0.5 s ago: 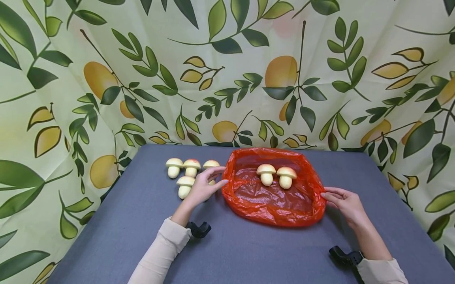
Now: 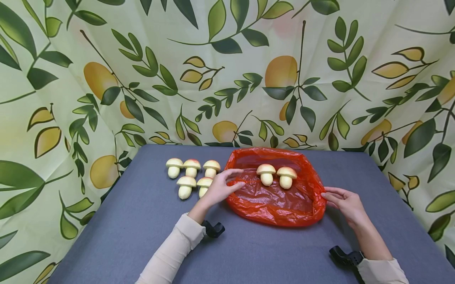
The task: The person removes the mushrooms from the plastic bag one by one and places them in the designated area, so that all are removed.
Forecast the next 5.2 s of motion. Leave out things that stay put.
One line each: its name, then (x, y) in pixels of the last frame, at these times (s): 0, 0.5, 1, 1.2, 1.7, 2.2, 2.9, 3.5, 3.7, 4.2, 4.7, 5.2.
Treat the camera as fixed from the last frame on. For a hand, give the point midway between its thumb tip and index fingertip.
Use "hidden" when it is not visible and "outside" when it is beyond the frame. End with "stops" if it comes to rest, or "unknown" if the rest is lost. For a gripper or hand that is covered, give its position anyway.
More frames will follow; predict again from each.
left hand: (246, 178) (260, 178) (265, 173) (266, 172) (265, 168) (265, 169) (267, 171) stops

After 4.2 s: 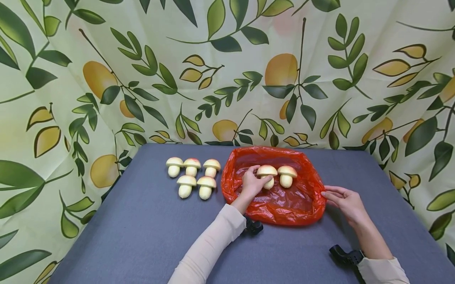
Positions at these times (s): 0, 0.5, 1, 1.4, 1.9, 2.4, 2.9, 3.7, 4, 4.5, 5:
cream toy mushroom with reddish cap: (267, 176) (267, 175) (268, 175) (265, 177) (260, 183) (246, 189) (231, 185) (208, 176) (199, 177) (187, 174) (176, 175)
left hand: (269, 172) (269, 171) (269, 171) (267, 173) (262, 179) (248, 183) (232, 180) (207, 173) (199, 172) (185, 172) (174, 173)

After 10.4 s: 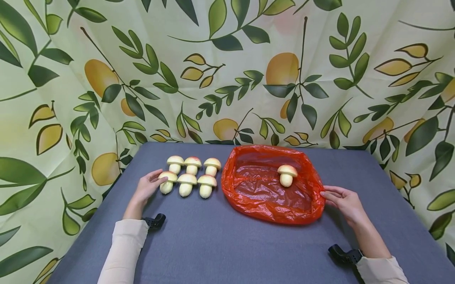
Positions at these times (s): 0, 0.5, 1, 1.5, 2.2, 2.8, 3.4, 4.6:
left hand: (164, 174) (164, 173) (161, 171) (160, 169) (181, 169) (202, 170) (226, 170) (267, 173)

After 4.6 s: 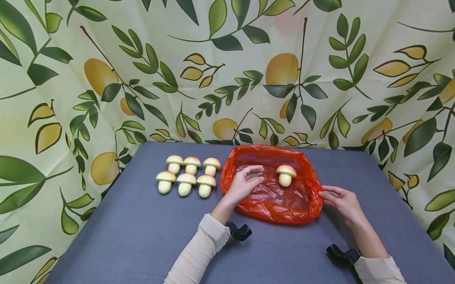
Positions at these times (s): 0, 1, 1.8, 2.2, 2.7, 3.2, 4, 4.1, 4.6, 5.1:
left hand: (266, 173) (280, 175) (286, 179) (286, 178) (290, 179) (289, 179) (288, 179) (288, 178) (287, 180) (282, 179)

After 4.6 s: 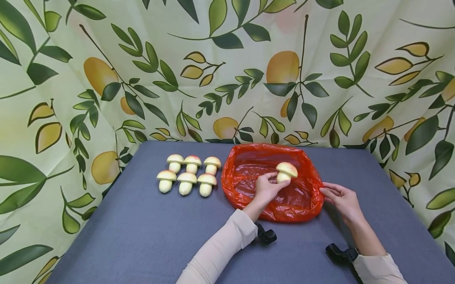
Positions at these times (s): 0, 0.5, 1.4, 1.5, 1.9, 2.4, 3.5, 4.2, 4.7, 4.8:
cream toy mushroom with reddish cap: (286, 173) (282, 172) (276, 181) (275, 183) (264, 193) (252, 198) (222, 196) (209, 201) (204, 207) (203, 208)
left hand: (288, 179) (283, 177) (276, 187) (275, 189) (264, 198) (252, 203) (221, 203) (208, 208) (202, 215) (201, 216)

